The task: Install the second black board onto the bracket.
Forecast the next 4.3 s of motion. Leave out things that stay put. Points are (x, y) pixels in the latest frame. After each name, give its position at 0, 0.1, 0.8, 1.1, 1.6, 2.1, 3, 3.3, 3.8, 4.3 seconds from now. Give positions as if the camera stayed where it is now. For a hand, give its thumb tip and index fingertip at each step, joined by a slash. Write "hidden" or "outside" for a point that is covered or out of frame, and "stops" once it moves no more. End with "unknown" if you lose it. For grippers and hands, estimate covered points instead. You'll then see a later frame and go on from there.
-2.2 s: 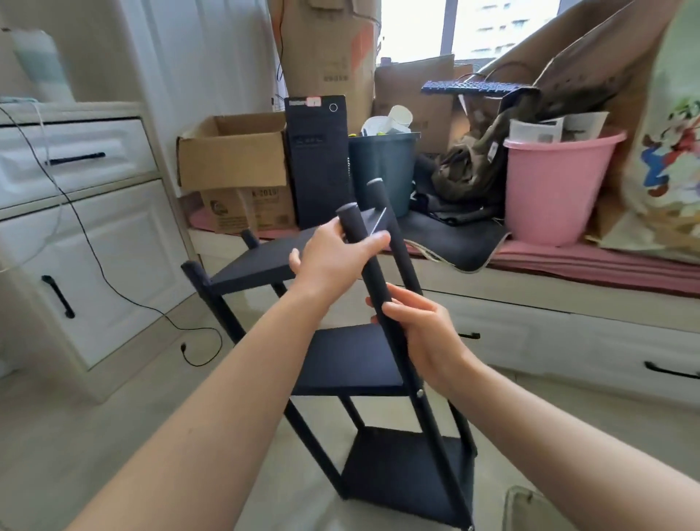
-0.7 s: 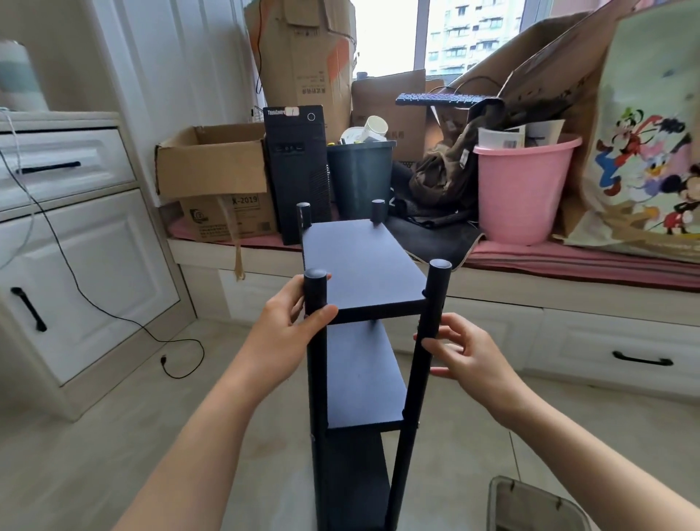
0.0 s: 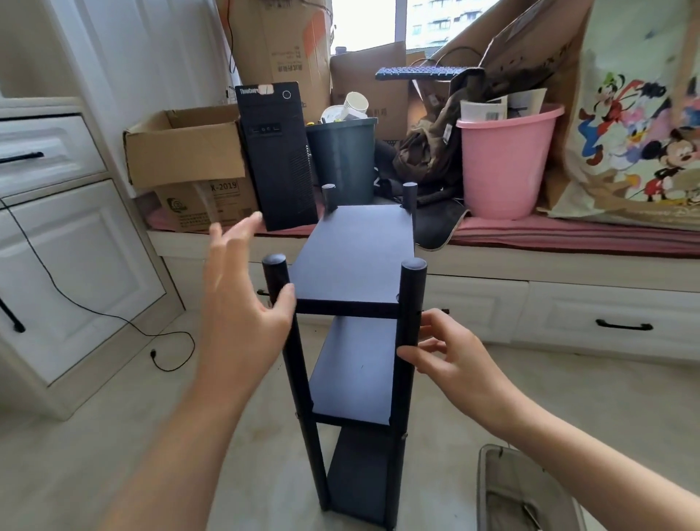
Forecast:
black three-tier shelf rack: (357, 361) (360, 364) (387, 377) (384, 381) (433, 385) (461, 397) stops
silver bolt: hidden hidden outside outside outside outside outside outside (502, 506) (501, 464)
left hand: (291, 282)/(262, 208) (324, 294)/(331, 234) (389, 299)/(396, 273) (392, 297)/(392, 271) (440, 296)/(448, 275) (499, 325)/(479, 283) (505, 315)/(478, 290) (503, 315)/(476, 290) (504, 316)/(475, 288) (492, 308)/(481, 289)
right hand: (398, 348)/(400, 334) (400, 347)/(402, 334) (411, 348)/(405, 331) (404, 348)/(395, 339) (461, 351)/(449, 340) (495, 377)/(482, 342) outside outside (509, 524)/(500, 523) (505, 457)/(509, 460)

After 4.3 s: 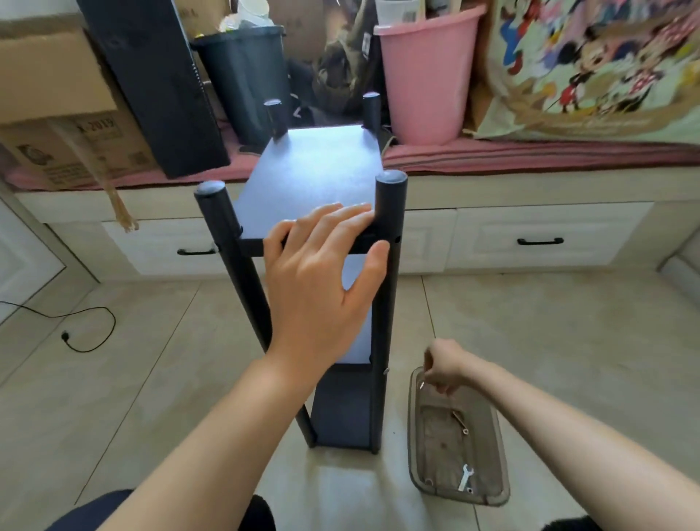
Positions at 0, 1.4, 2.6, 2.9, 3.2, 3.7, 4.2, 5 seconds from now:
black three-tier shelf rack: (355, 334) (358, 319) stops
silver bolt: (422, 384) (416, 240) (407, 241) stops
left hand: (376, 233)/(371, 214) (366, 231)/(373, 229) (361, 234)/(373, 232) (361, 233)/(374, 232) (363, 232)/(374, 231) (361, 232)/(374, 231) (364, 231)/(378, 231) (364, 233)/(381, 231)
right hand: (427, 377)/(431, 379) (419, 254)/(431, 251) (400, 249)/(409, 245) (399, 251)/(408, 245) (403, 249)/(408, 242) (396, 255)/(408, 247) (397, 249)/(414, 249) (393, 249)/(411, 250)

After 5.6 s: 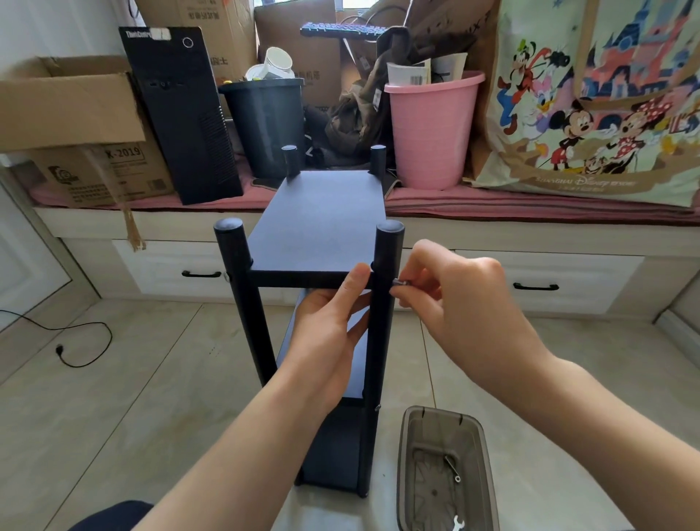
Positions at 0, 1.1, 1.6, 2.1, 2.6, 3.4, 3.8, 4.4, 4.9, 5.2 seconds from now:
right hand: (395, 284)/(410, 285) (394, 292)/(412, 290) (392, 293)/(412, 292) (388, 291)/(406, 291) (391, 292)/(410, 293) (384, 290)/(405, 290) (379, 295)/(403, 283) (400, 287)/(403, 287) (392, 283)/(396, 286) (387, 281)/(398, 274)

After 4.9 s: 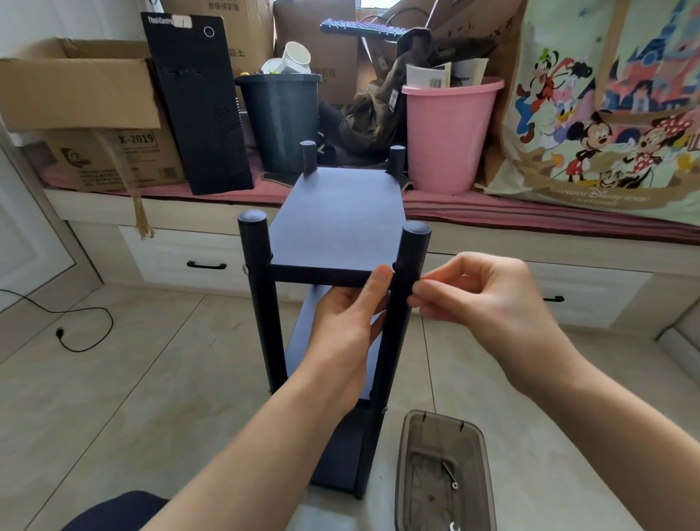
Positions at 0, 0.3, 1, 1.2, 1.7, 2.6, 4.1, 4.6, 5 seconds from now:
black three-tier shelf rack: (369, 357) (367, 357) (365, 363) (366, 365) (367, 375) (372, 368) (396, 333) stops
left hand: (385, 270)/(399, 275) (383, 268)/(395, 272) (400, 286)/(381, 262) (413, 287)/(386, 250) (411, 284)/(386, 244) (394, 275)/(366, 247) (392, 270)/(374, 258) stops
right hand: (413, 285)/(418, 289) (408, 283)/(420, 277) (411, 290)/(393, 258) (414, 280)/(392, 256) (398, 241)/(378, 251) (426, 314)/(412, 317) (456, 490)/(447, 480) (458, 485)/(450, 478) (455, 485)/(444, 481)

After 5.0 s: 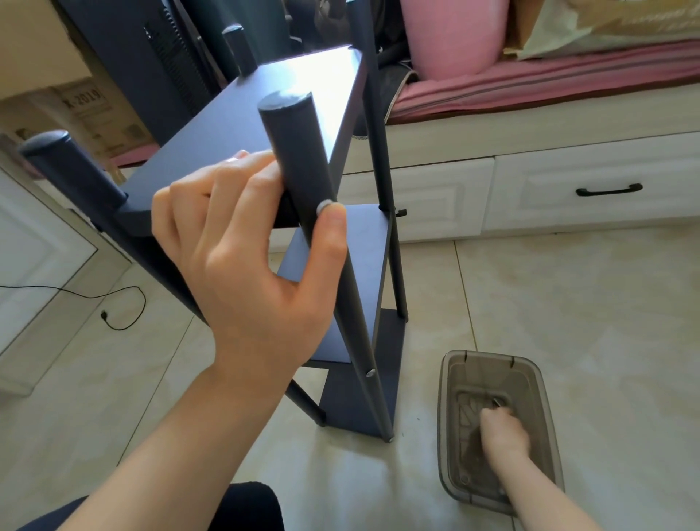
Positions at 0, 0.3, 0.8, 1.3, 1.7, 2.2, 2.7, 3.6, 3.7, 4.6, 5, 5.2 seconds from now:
black three-tier shelf rack: (350, 290) (337, 308) (298, 346) (176, 301) (146, 319) (151, 364) (193, 380) (210, 383) (193, 388) (205, 384) stops
silver bolt: (325, 206) (331, 205) hidden hidden hidden hidden hidden (109, 525) (106, 524) (116, 526) stops
left hand: (312, 191)/(299, 179) (321, 190)/(302, 172) (311, 197)/(287, 166) (79, 170)/(98, 158) outside/(5, 284) (6, 446)/(24, 425) (96, 497)/(113, 485) (120, 526)/(107, 457) (115, 526)/(119, 456) (119, 522)/(132, 471) stops
right hand: (501, 424)/(489, 417) (487, 387)/(478, 378) (374, 265)/(362, 278) (237, 247)/(229, 268) (170, 289)/(172, 303) (150, 374)/(158, 387) (175, 418)/(183, 426) (203, 455)/(215, 456) (180, 465)/(188, 466) (133, 502)/(131, 502) (138, 505)/(135, 502) (138, 506)/(133, 505)

